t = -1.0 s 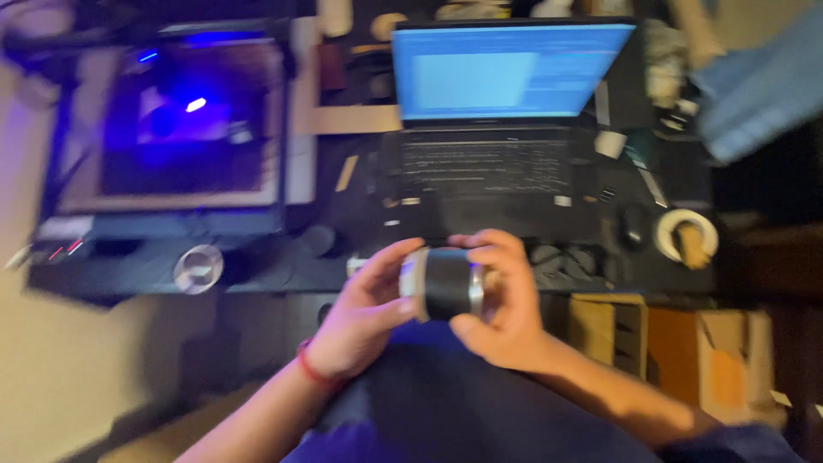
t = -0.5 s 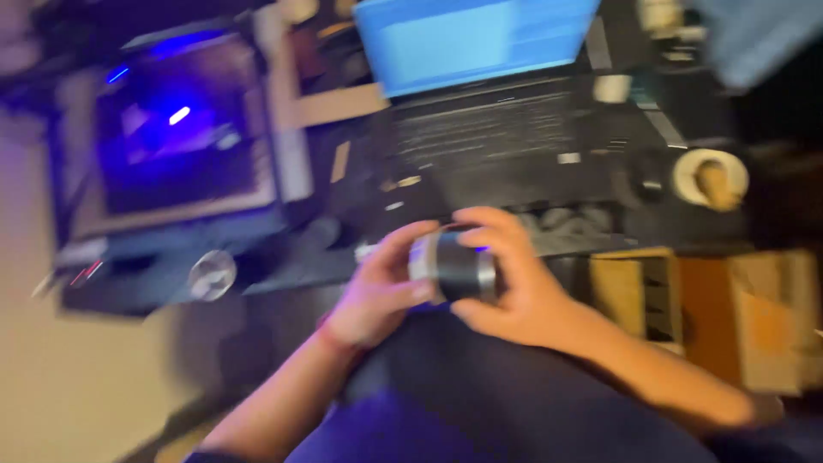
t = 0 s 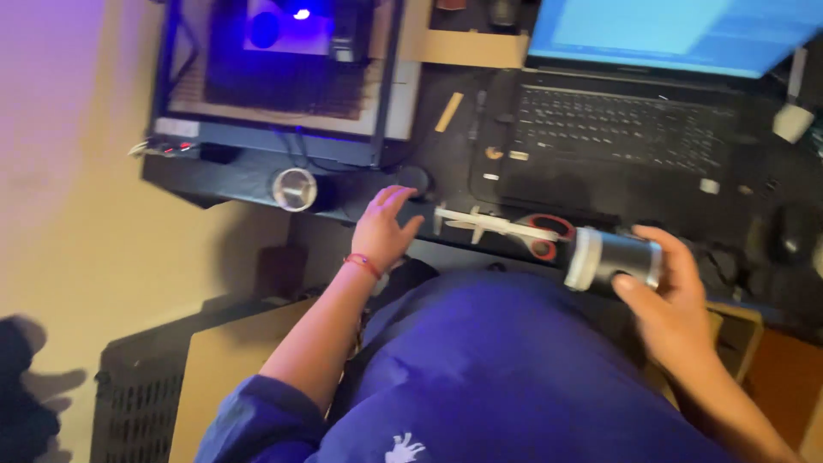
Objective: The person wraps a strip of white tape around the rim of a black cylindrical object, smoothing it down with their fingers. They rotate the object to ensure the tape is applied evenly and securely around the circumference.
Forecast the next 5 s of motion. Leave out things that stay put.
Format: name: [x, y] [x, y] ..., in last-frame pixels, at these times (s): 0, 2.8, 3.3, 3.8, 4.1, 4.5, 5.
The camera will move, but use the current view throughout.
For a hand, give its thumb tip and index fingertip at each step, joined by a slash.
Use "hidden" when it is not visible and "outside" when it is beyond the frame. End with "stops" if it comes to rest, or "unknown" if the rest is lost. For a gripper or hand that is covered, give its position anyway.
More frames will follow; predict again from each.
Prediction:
black steel cup with white tape on rim: [615, 262] outside outside outside stops
black steel cup: [298, 190] hidden hidden [735, 241] outside outside outside
right hand: [617, 281]/[640, 233] outside outside [800, 222]/[810, 172] [793, 257]/[802, 154] [808, 120]/outside [797, 57]/[819, 73]

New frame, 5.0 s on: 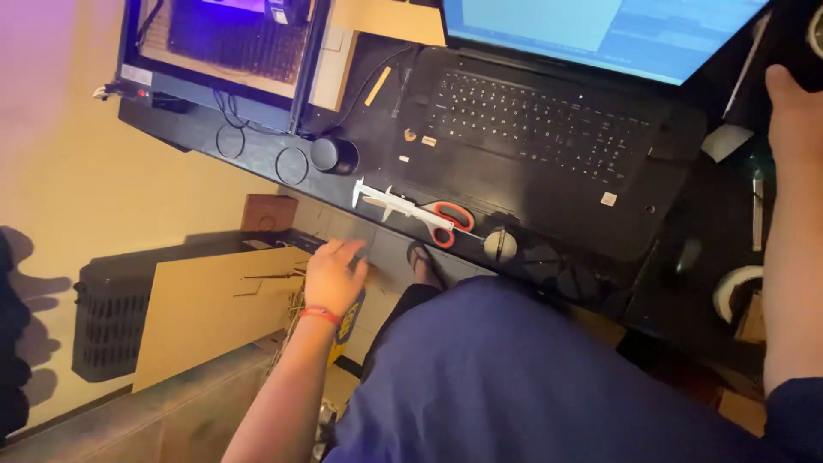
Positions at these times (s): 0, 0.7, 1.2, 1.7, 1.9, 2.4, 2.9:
black steel cup: [813, 41] outside stops
silver caliper: [401, 208] [405, 203] [385, 199] [307, 237] [299, 242] [220, 242] [173, 245]
left hand: [360, 261]/[364, 243] [395, 211]/[412, 199] [380, 208]/[396, 199] [334, 243]/[338, 234] [343, 245]/[341, 228] [194, 192]/[228, 164] [148, 219]/[165, 168]
right hand: [775, 63]/[801, 84] [778, 67]/outside outside [382, 272]/[369, 222] [342, 254]/[350, 228] [296, 260]/[307, 230] [243, 250]/[245, 223]

